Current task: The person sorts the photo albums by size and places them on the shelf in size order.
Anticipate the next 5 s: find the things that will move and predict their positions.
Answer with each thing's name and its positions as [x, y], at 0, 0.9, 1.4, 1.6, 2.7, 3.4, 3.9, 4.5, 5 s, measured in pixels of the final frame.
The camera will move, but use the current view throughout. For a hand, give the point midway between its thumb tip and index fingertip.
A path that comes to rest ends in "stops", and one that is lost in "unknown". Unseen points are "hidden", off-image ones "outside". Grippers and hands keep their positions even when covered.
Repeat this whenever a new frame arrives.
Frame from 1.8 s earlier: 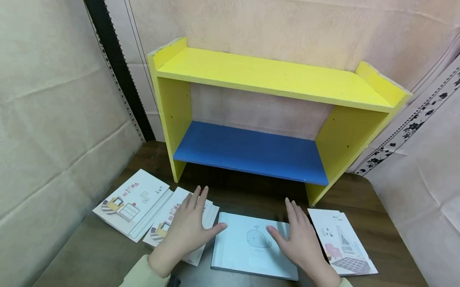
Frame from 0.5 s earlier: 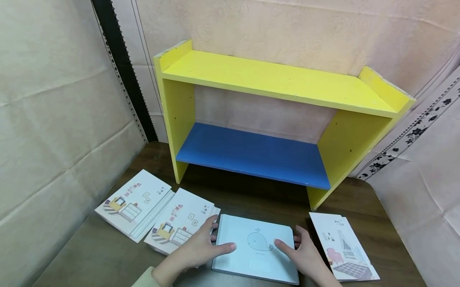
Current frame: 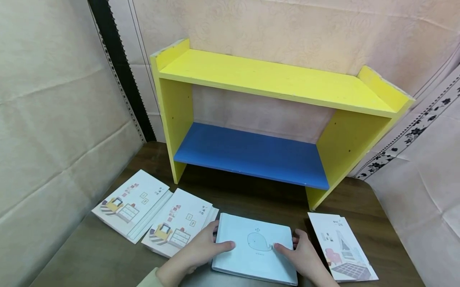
stack of light blue whale albums: [255, 247] [259, 245] [256, 242] [255, 240] [249, 224] [262, 197] [266, 175] [276, 147] [284, 128]
left hand: [225, 232] [230, 228] [225, 225] [223, 224] [213, 211] [223, 201] [222, 180] [227, 156] [232, 137]
right hand: [284, 238] [285, 237] [289, 232] [289, 232] [279, 232] [298, 208] [299, 194] [310, 176] [318, 160]

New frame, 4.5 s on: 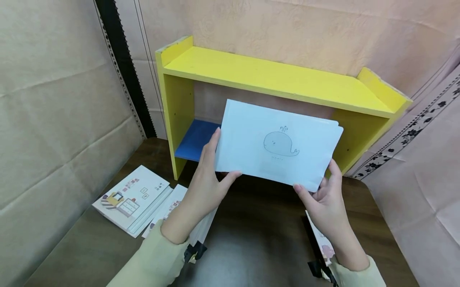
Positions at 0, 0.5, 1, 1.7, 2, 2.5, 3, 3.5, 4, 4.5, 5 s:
stack of light blue whale albums: [277, 144] [285, 126] [288, 112] [290, 91] [288, 85] [287, 80] stops
left hand: [228, 152] [235, 133] [236, 124] [237, 91] [237, 82] [242, 77] [244, 74] [235, 100] [199, 153] [179, 178] [174, 193]
right hand: [309, 173] [318, 157] [332, 146] [338, 109] [331, 102] [328, 96] [335, 94] [325, 114] [280, 165] [257, 188] [236, 207]

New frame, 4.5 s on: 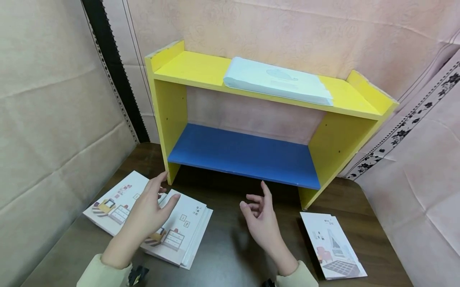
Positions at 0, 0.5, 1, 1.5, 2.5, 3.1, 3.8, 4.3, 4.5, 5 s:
stack of white albums with yellow furniture drawing: [179, 227] [179, 227] [179, 228] [183, 229] [192, 231] [219, 227] [254, 206] [264, 196] [261, 189] [265, 188]
left hand: [171, 184] [167, 198] [168, 211] [171, 215] [179, 216] [201, 218] [236, 211] [247, 199] [245, 194] [249, 197]
right hand: [250, 192] [230, 211] [218, 226] [213, 228] [210, 232] [233, 217] [270, 201] [280, 201] [275, 206] [281, 206]

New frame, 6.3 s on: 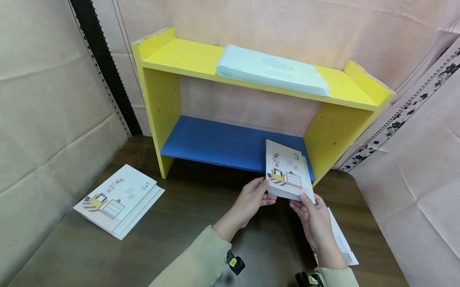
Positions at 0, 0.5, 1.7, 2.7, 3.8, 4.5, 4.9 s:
stack of white albums with yellow furniture drawing: [288, 171] [291, 165] [290, 154] stops
stack of white albums with tower drawing: [342, 241] [342, 241] [342, 241] [342, 241] [317, 234] [313, 235] [313, 235]
left hand: [268, 180] [270, 177] [272, 169] [277, 198] [295, 236] [299, 241] [300, 242]
right hand: [303, 192] [303, 187] [299, 175] [305, 203] [327, 219] [325, 222] [325, 223]

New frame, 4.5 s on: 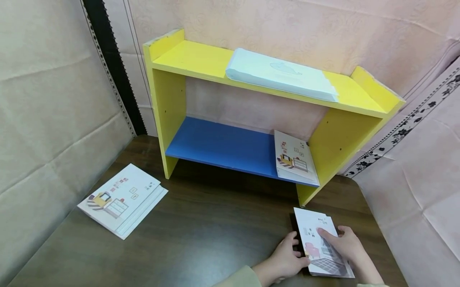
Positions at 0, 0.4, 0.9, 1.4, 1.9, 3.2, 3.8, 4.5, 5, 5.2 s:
stack of white albums with tower drawing: [323, 242] [323, 243] [322, 243] [314, 241] [304, 235] [267, 210] [255, 203] [248, 194] [243, 180] [245, 178]
left hand: [302, 247] [303, 247] [301, 248] [296, 248] [287, 242] [248, 211] [238, 203] [229, 195] [225, 181] [228, 181]
right hand: [329, 228] [329, 229] [326, 233] [324, 229] [313, 219] [277, 199] [267, 193] [258, 196] [251, 202] [252, 201]

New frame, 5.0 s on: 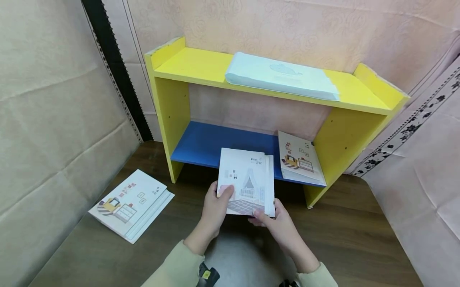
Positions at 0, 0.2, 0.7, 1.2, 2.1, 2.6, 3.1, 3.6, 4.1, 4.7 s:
stack of white albums with tower drawing: [247, 182] [249, 180] [250, 178] [254, 170] [257, 160] [257, 156] [257, 154] stops
left hand: [230, 184] [232, 183] [232, 190] [235, 179] [239, 168] [240, 164] [242, 164] [240, 163] [229, 171] [189, 188]
right hand: [256, 204] [258, 203] [260, 201] [265, 191] [267, 179] [266, 175] [266, 174] [267, 174] [256, 183] [220, 200]

